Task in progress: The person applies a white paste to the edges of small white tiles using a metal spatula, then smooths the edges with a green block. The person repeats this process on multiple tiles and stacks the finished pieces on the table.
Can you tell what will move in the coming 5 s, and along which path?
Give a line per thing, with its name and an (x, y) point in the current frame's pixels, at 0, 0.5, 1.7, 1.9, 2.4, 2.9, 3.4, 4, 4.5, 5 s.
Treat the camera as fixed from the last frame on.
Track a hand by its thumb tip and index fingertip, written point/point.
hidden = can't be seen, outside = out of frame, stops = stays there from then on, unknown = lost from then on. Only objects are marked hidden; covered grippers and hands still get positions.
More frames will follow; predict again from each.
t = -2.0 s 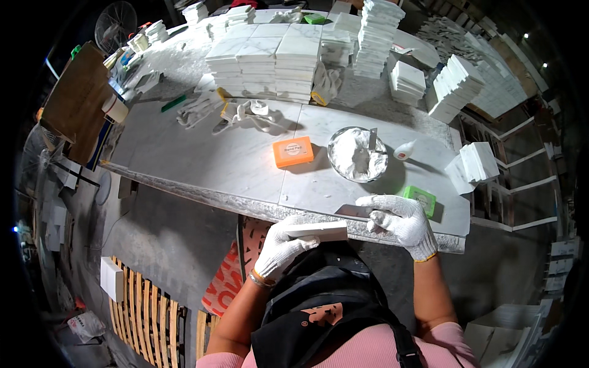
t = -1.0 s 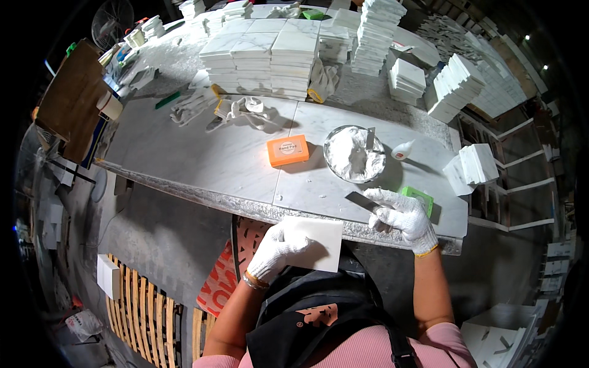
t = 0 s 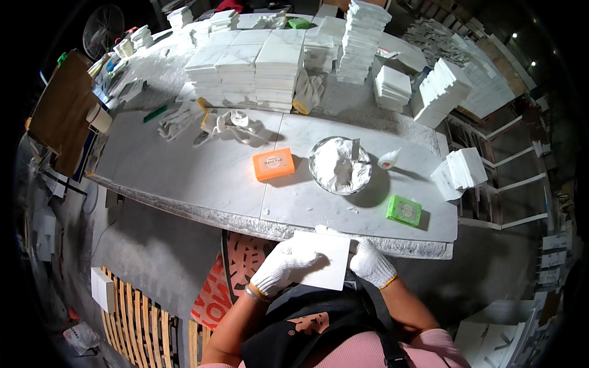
small white square tile: (320, 259) (299, 245) (308, 264) (303, 264) (299, 263) (299, 267) (283, 262) (269, 272) (263, 270) (270, 269)
green sanding block: (404, 211) (404, 211) (340, 245) (353, 244) (347, 244) (325, 260) (406, 209) (296, 241) (296, 249) (300, 249)
left hand: (312, 254)/(318, 247) (291, 241)/(299, 234) (302, 259)/(307, 247) (297, 262)/(303, 248) (294, 261)/(300, 248) (292, 260)/(298, 248) (275, 259)/(282, 243) (269, 272)/(272, 257) (253, 269)/(263, 253) (261, 269)/(268, 252)
right hand: (338, 251)/(325, 229) (368, 187)/(364, 176) (332, 263)/(343, 222) (343, 260)/(352, 225) (335, 265)/(346, 223) (328, 278)/(337, 232) (402, 217)/(414, 189) (310, 251)/(318, 210) (311, 266)/(314, 226) (308, 267)/(316, 220)

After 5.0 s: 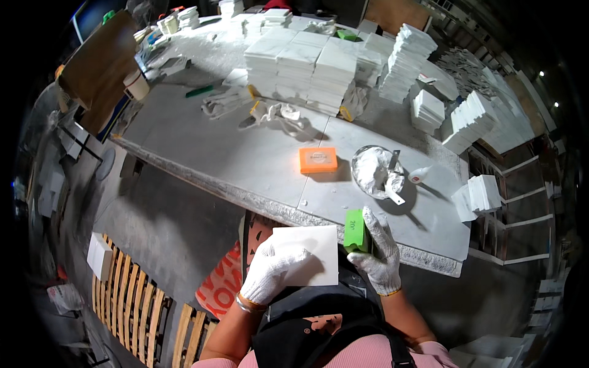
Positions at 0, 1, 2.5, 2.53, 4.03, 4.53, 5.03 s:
small white square tile: (306, 256) (317, 261) (337, 244) (337, 244) (329, 247) (322, 242) (325, 242)
green sanding block: (357, 231) (352, 236) (384, 249) (380, 250) (367, 248) (360, 253) (366, 252)
left hand: (300, 253)/(305, 240) (313, 255)/(317, 243) (334, 247)/(334, 232) (336, 248)/(335, 232) (329, 248)/(324, 228) (323, 246)/(319, 226) (323, 245)/(319, 227)
right hand: (342, 259)/(358, 215) (343, 267)/(362, 220) (384, 259)/(388, 227) (377, 261)/(384, 227) (361, 252)/(370, 222) (354, 263)/(368, 227) (361, 263)/(372, 227)

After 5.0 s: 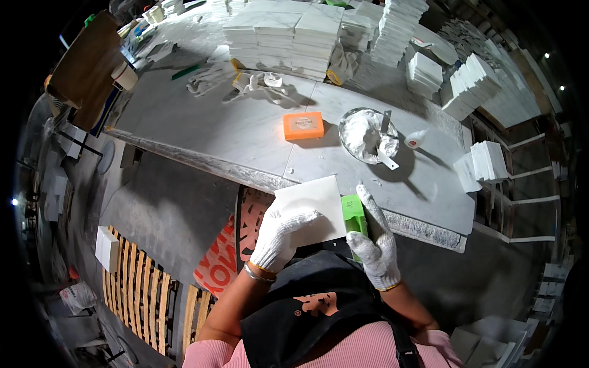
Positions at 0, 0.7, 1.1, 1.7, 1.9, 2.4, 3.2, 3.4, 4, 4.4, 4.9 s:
small white square tile: (311, 211) (309, 213) (259, 186) (223, 197) (229, 194) (248, 189) (255, 188) (241, 183) (277, 198) (286, 200) (294, 197)
green sanding block: (354, 222) (350, 210) (309, 171) (242, 180) (260, 175) (295, 176) (305, 171) (290, 200) (333, 179) (335, 192) (340, 204)
left hand: (308, 215)/(304, 195) (307, 214)/(307, 197) (259, 199)/(260, 188) (224, 193)/(224, 186) (239, 207)/(234, 190) (254, 208)/(248, 187) (257, 207)/(254, 190) (248, 206)/(251, 190) (263, 197)/(269, 186) (278, 200)/(278, 183) (288, 200)/(291, 184)
right hand: (349, 233)/(360, 194) (340, 221)/(358, 179) (292, 183)/(309, 135) (235, 199)/(241, 143) (252, 190)/(262, 137) (282, 190)/(297, 144) (290, 187)/(309, 140) (277, 217)/(295, 160) (315, 194)/(333, 148) (322, 212)/(339, 164) (330, 222)/(347, 172)

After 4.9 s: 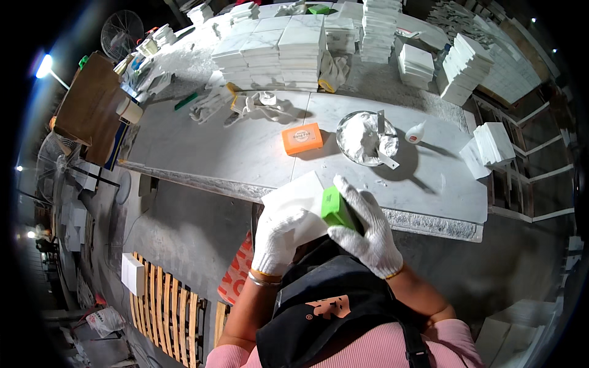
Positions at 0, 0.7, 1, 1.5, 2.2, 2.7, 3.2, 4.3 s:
small white square tile: (298, 209) (323, 217) (333, 216) (334, 221) (325, 217) (319, 216) (319, 217) (318, 212)
green sanding block: (338, 211) (435, 174) (435, 181) stops
left hand: (292, 212)/(294, 196) (317, 217)/(319, 204) (323, 213)/(326, 202) (318, 215)/(326, 209) (307, 214)/(312, 206) (299, 209)/(317, 204) (303, 211)/(321, 201) (302, 214)/(307, 206)
right hand: (332, 229)/(342, 179) (431, 177)/(443, 155) (338, 234)/(352, 183) (381, 208)/(377, 184) (378, 235)/(369, 215) (368, 252)/(354, 249) (347, 252)/(351, 205) (356, 227)/(353, 211)

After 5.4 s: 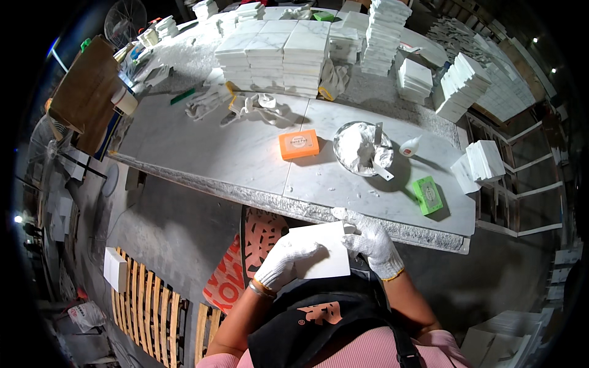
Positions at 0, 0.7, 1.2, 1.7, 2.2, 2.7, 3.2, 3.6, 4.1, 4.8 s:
small white square tile: (319, 250) (325, 262) (328, 258) (324, 255) (320, 251) (317, 266) (318, 257) (313, 230) (318, 226) (327, 213)
flat metal spatula: (383, 172) (383, 172) (383, 172) (383, 172) (383, 172) (383, 172) (383, 172) (383, 172) (383, 167) (387, 184)
left hand: (314, 247)/(324, 236) (322, 256)/(328, 247) (328, 259)/(329, 247) (320, 251)/(325, 243) (313, 241)/(321, 231) (310, 241)/(331, 247) (314, 234)/(328, 233) (307, 227)/(308, 216) (310, 222)/(311, 214) (331, 209)/(327, 202)
right hand: (341, 239)/(337, 217) (360, 218)/(348, 224) (374, 220)/(351, 225) (349, 242)/(339, 233) (354, 243)/(349, 223) (328, 264)/(319, 234) (330, 248)/(326, 223) (396, 179)/(403, 163) (384, 172)/(384, 163) (399, 195)/(394, 181)

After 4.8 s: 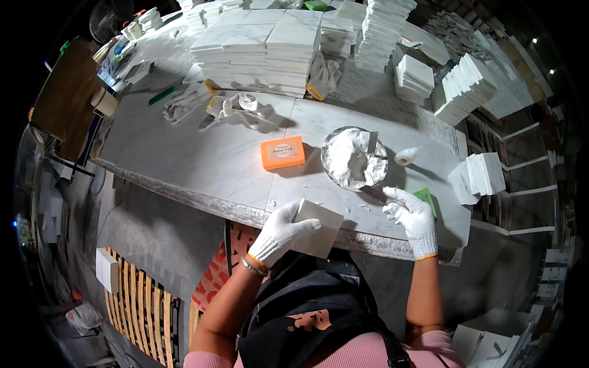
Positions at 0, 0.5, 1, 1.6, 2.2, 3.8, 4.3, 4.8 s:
small white square tile: (314, 228) (315, 212) (314, 211) (314, 210) (313, 210) (299, 196) (304, 203) (312, 222)
flat metal spatula: (379, 196) (366, 216) (335, 207) (328, 220) (357, 202) (325, 200) (353, 192) (340, 214)
left hand: (317, 224)/(314, 214) (316, 212)/(311, 181) (317, 240)/(307, 198) (318, 238)/(308, 198) (304, 239)/(307, 201) (301, 206)/(302, 192) (302, 216)/(303, 200) (312, 247)/(318, 221)
right hand: (392, 208)/(387, 193) (378, 220)/(381, 217) (349, 214)/(342, 201) (341, 228)/(335, 216) (368, 218)/(365, 200) (349, 199)/(328, 187) (362, 205)/(359, 185) (348, 223)/(342, 219)

